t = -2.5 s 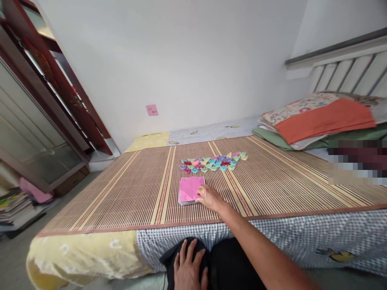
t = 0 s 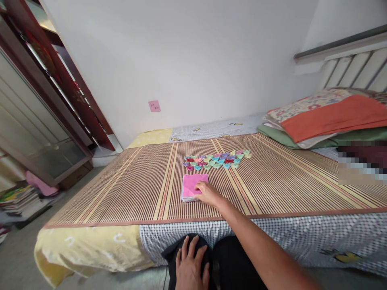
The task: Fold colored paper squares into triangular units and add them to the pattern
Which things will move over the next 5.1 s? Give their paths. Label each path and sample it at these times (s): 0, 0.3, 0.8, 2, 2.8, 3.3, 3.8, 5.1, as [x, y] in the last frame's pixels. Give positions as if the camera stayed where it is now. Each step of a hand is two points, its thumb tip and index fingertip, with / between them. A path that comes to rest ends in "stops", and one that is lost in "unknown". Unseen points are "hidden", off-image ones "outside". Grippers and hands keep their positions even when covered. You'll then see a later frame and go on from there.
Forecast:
pink paper square: [194, 185] [194, 183] [195, 181] hidden outside [189, 259] hidden [224, 268]
pale green paper square: hidden hidden hidden [219, 257] [213, 263] [229, 191] [196, 186] [202, 192]
left hand: [203, 264]/[207, 246] [203, 263]/[207, 246] [203, 263]/[207, 246] [206, 246]/[206, 239] [190, 245]/[194, 245] [181, 245]/[183, 247] unknown
right hand: [192, 193]/[192, 187] [193, 191]/[193, 186] [198, 181]/[198, 178] [233, 231]/[234, 237] [226, 235]/[238, 250] [245, 184]/[245, 187] [192, 189]/[193, 189] [239, 244]/[236, 247]

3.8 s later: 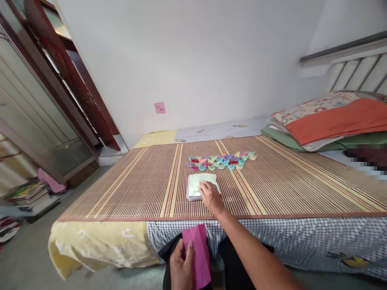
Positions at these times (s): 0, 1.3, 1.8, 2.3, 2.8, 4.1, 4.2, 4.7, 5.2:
pink paper square: hidden [231, 260] [228, 241] [231, 239] [226, 249] [223, 242] [225, 239] [218, 237] [220, 232]
right hand: [198, 188]/[199, 188] [246, 238]/[243, 242] [257, 244]/[259, 256] [261, 247]/[260, 235] [245, 254]/[242, 246] [244, 233]/[239, 235] [248, 232]/[242, 233] [255, 245]/[237, 230] [243, 251]/[239, 259]

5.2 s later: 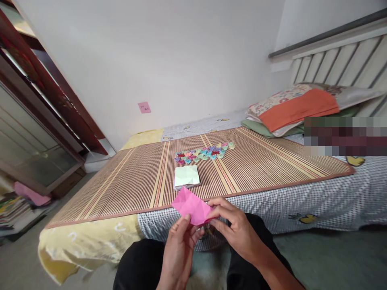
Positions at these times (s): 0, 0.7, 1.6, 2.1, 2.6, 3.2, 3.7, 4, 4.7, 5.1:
pink paper square: [193, 207] [192, 210] [191, 210] [192, 209] [191, 206] [190, 207] [200, 211] [206, 225] [200, 218] [202, 215]
left hand: [194, 215]/[194, 217] [199, 217]/[199, 220] [201, 217]/[198, 221] [199, 214]/[198, 221] [196, 216]/[197, 227] [194, 215]/[196, 223] [202, 218]/[205, 227] [196, 221]/[205, 231] [199, 216]/[200, 216] [205, 220]/[208, 220]
right hand: [211, 218]/[208, 224] [209, 213]/[213, 223] [207, 212]/[212, 220] [206, 216]/[211, 222] [200, 219]/[208, 229] [200, 221]/[208, 233] [205, 218]/[204, 218] [209, 218]/[211, 226] [215, 222]/[207, 229] [212, 217]/[218, 227]

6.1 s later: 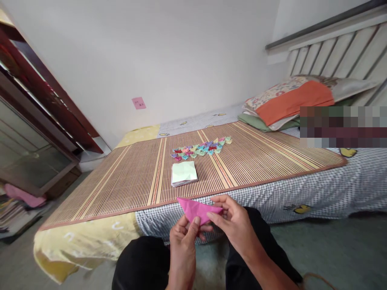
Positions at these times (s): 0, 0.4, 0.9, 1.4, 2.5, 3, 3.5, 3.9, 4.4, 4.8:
pink paper square: [198, 211] [197, 211] [193, 210] [197, 212] [201, 215] [203, 218] [211, 231] [213, 235] [210, 227] [205, 219]
left hand: [202, 215]/[204, 213] [200, 216]/[201, 214] [196, 214]/[197, 221] [205, 210]/[206, 215] [210, 215]/[206, 221] [207, 218]/[207, 221] [214, 229]/[215, 235] [216, 233]/[215, 235] [205, 225]/[202, 219] [198, 216]/[199, 216]
right hand: [207, 213]/[211, 204] [203, 210]/[208, 217] [221, 196]/[219, 199] [201, 206]/[205, 211] [208, 210]/[209, 216] [218, 208]/[216, 212] [205, 218]/[204, 227] [205, 219]/[201, 223] [210, 220]/[211, 218] [199, 219]/[200, 218]

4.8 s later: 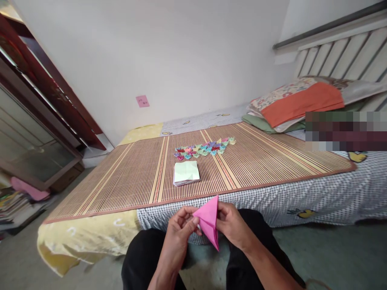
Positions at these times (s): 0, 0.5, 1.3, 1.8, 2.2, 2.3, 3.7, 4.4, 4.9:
pink paper square: [208, 219] [205, 227] [203, 216] [204, 210] [202, 209] [202, 209] [190, 165] stops
left hand: [201, 216]/[202, 216] [200, 211]/[201, 223] [202, 210]/[202, 209] [193, 207]/[197, 219] [203, 205]/[203, 207] [202, 205]/[203, 206] [191, 163]/[191, 168] [191, 160]/[191, 170] [185, 160]/[186, 159]
right hand: [202, 220]/[203, 219] [209, 213]/[198, 213] [206, 211]/[213, 223] [209, 209]/[216, 219] [208, 207]/[213, 214] [208, 207]/[213, 214] [194, 158]/[197, 167] [190, 153]/[192, 163] [189, 153]/[194, 163]

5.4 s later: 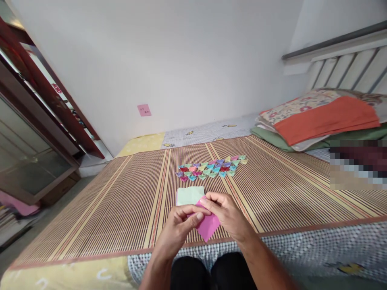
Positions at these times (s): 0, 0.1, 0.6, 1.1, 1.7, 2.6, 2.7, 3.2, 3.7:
pink paper square: [207, 222] [205, 214] [199, 218] [201, 222] [204, 224] [209, 232] [209, 233] [210, 237] [209, 237]
left hand: [202, 212]/[208, 210] [199, 207]/[204, 206] [193, 204]/[200, 207] [196, 205]/[205, 215] [209, 220]/[202, 227] [218, 227]/[209, 238] [217, 228]/[208, 240] [215, 230]/[206, 243] [213, 230]/[203, 244]
right hand: [201, 197]/[207, 211] [206, 195]/[204, 203] [209, 221]/[202, 217] [209, 228]/[204, 225] [213, 213]/[216, 229] [217, 217]/[218, 226] [217, 218]/[219, 228] [215, 223]/[215, 231] [215, 222]/[218, 232]

